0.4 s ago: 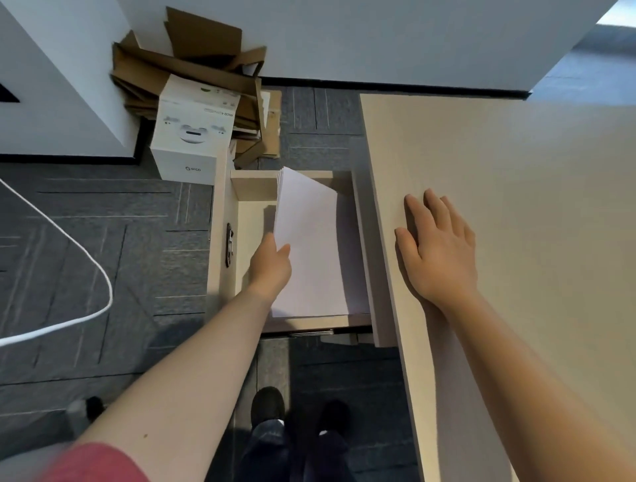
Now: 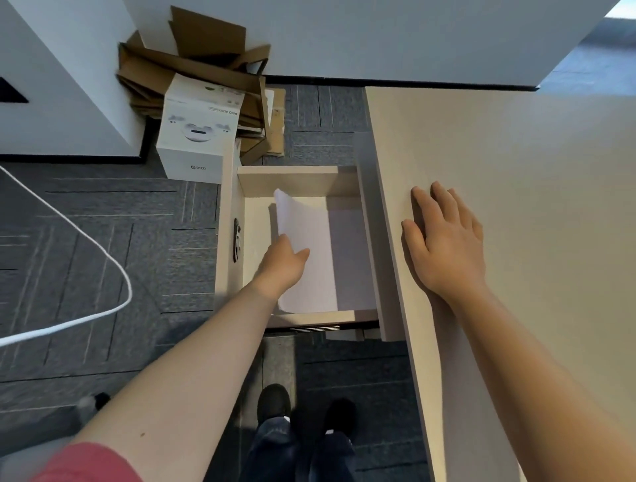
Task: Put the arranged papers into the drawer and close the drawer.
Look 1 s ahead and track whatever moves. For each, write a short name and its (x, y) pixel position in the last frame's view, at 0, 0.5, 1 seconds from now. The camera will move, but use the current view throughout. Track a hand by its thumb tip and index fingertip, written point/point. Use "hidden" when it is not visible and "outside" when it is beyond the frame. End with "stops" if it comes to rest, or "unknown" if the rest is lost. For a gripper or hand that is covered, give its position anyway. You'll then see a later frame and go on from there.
light wooden drawer: (298, 246) (299, 249) (342, 244)
left hand: (304, 247)/(291, 242) (245, 246)/(220, 240) (312, 240)/(321, 235)

